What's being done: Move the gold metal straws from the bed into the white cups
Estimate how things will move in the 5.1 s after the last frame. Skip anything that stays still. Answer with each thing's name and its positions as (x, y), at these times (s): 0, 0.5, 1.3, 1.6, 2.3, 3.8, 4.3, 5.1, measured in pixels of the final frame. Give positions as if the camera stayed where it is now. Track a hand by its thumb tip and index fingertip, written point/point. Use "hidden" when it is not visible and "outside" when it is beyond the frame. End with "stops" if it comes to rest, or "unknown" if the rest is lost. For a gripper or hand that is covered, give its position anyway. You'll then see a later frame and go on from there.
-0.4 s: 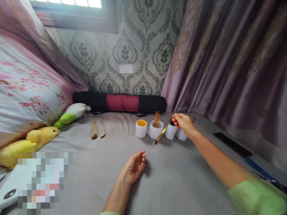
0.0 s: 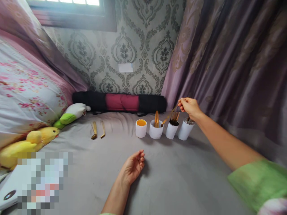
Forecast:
gold metal utensil: (170, 115) (166, 113) (161, 120) (160, 121) (159, 121) hidden hidden hidden
right hand: (181, 96)/(179, 102) (170, 98)/(169, 102) (163, 108)/(162, 111) (161, 111)/(161, 114) (161, 112)/(160, 114) (161, 128)/(158, 134) (149, 141)/(147, 147) (148, 144)/(146, 149)

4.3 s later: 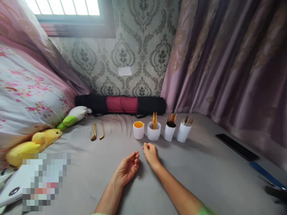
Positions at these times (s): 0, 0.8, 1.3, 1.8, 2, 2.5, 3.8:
left hand: (136, 154)/(137, 152) (134, 156)/(135, 156) (66, 178)/(66, 176) (60, 178)/(55, 178) (71, 167)/(70, 169) (110, 147)/(110, 148) (103, 137)/(102, 136)

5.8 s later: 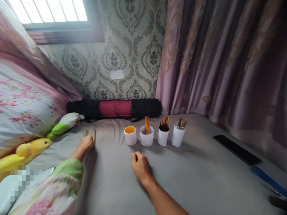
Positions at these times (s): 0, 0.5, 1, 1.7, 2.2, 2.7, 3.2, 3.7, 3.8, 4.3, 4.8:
gold metal utensil: (96, 137) (97, 138) (99, 139) (110, 147) (116, 151) (115, 146) (118, 144) (125, 145) (126, 145) (131, 154) (134, 149)
right hand: (135, 154)/(133, 159) (135, 154)/(133, 159) (135, 154)/(133, 160) (135, 153)/(133, 159) (134, 153)/(132, 159) (133, 153)/(131, 158) (132, 153)/(130, 157) (134, 151)/(131, 156) stops

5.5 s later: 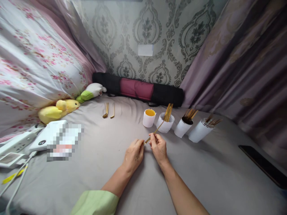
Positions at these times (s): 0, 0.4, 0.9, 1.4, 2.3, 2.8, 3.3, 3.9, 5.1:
gold metal utensil: (155, 133) (157, 132) (157, 132) (157, 134) (157, 138) (161, 138) (161, 138) (161, 139) (175, 112)
left hand: (143, 145)/(146, 143) (143, 145)/(147, 143) (144, 141)/(147, 141) (148, 144)/(150, 143) (149, 149)/(150, 147) (149, 149)/(150, 147) (149, 149)/(150, 146) (147, 147)/(149, 145) (142, 142)/(144, 140)
right hand: (152, 135)/(149, 136) (152, 135)/(150, 136) (155, 135)/(151, 135) (155, 135)/(152, 137) (162, 131)/(158, 132) (178, 124)/(172, 126) (178, 125)/(176, 127) (182, 125)/(180, 128) (188, 97)/(184, 100)

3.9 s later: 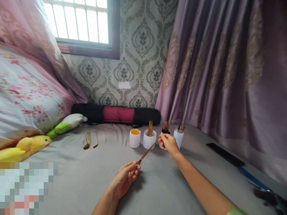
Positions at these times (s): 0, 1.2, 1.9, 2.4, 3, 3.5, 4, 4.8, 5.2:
gold metal utensil: (148, 150) (154, 125) (149, 128) (148, 129) (146, 129) (146, 129) (149, 130) hidden hidden
left hand: (138, 163)/(139, 161) (132, 160)/(133, 158) stops
right hand: (161, 133)/(160, 137) (160, 113)/(158, 116) (148, 118)/(148, 121) (148, 121)/(147, 123) (146, 121)/(146, 122) (144, 121)/(144, 123) (149, 121)/(148, 122) (154, 119)/(153, 120) (154, 128)/(151, 132)

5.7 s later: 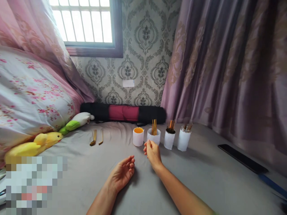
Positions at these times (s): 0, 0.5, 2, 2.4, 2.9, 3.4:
left hand: (132, 158)/(133, 157) (132, 159)/(133, 156) (99, 146)/(100, 145) (96, 146)/(97, 146) unknown
right hand: (148, 140)/(145, 145) (144, 149)/(142, 154) stops

